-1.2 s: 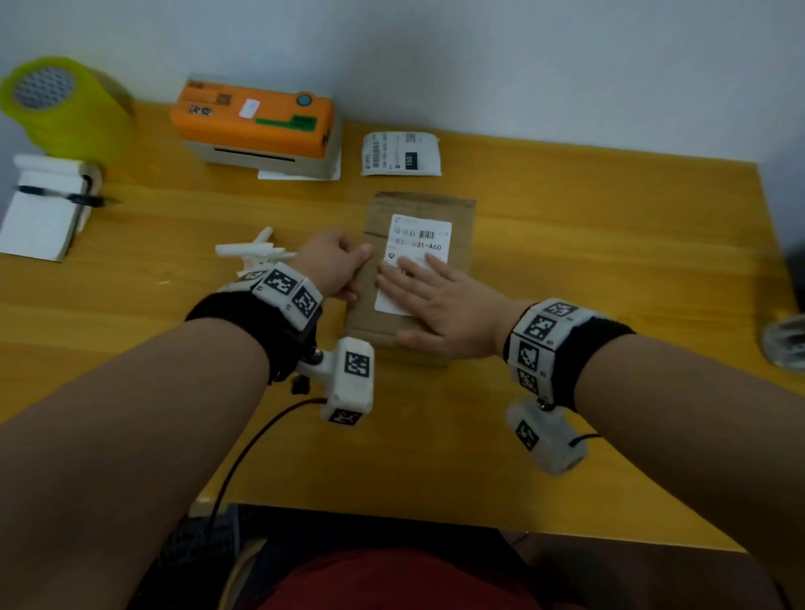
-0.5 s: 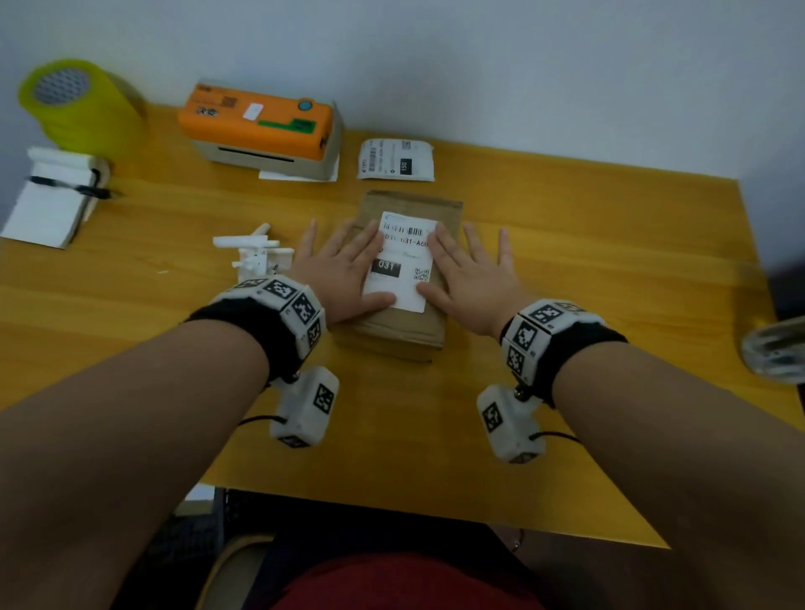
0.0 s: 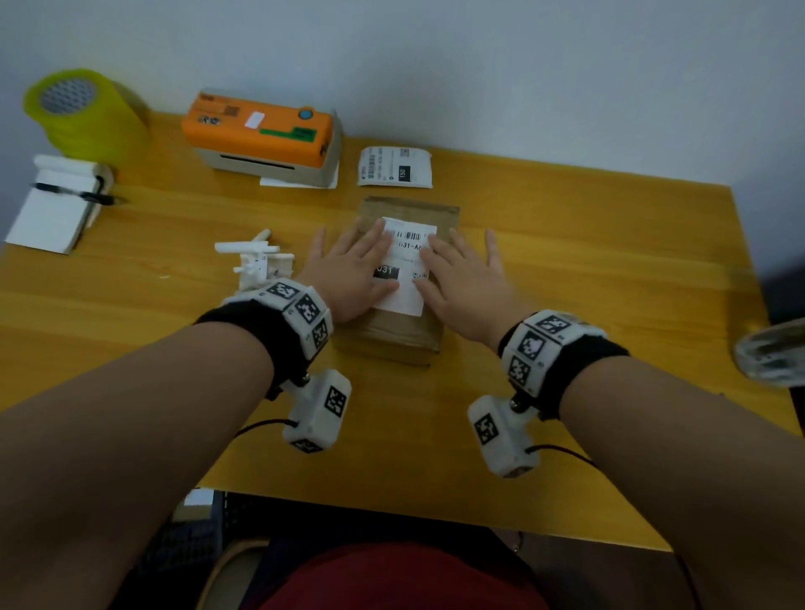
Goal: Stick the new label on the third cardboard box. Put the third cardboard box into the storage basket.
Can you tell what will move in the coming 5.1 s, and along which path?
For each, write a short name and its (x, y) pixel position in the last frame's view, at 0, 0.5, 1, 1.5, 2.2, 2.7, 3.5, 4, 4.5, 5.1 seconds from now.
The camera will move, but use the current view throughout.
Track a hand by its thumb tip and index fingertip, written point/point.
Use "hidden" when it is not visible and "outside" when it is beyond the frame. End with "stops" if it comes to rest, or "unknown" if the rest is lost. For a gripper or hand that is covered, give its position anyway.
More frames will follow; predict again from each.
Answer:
brown cardboard box with white shipping label: (400, 274) (400, 274) (400, 274) (400, 274) (404, 262) (320, 276) outside outside (121, 545) (153, 561)
left hand: (401, 282)/(392, 229) (402, 267)/(394, 221) (395, 251)/(384, 203) (382, 316)/(390, 224) (374, 252)/(355, 239) (253, 271)/(244, 255) outside outside (76, 570)/(83, 581) (120, 587)/(139, 594)
right hand: (412, 278)/(415, 242) (413, 251)/(416, 219) (415, 249)/(429, 211) (411, 315)/(423, 238) (423, 254)/(456, 248) (330, 289)/(374, 264) outside outside (117, 535)/(120, 513) (143, 548)/(153, 529)

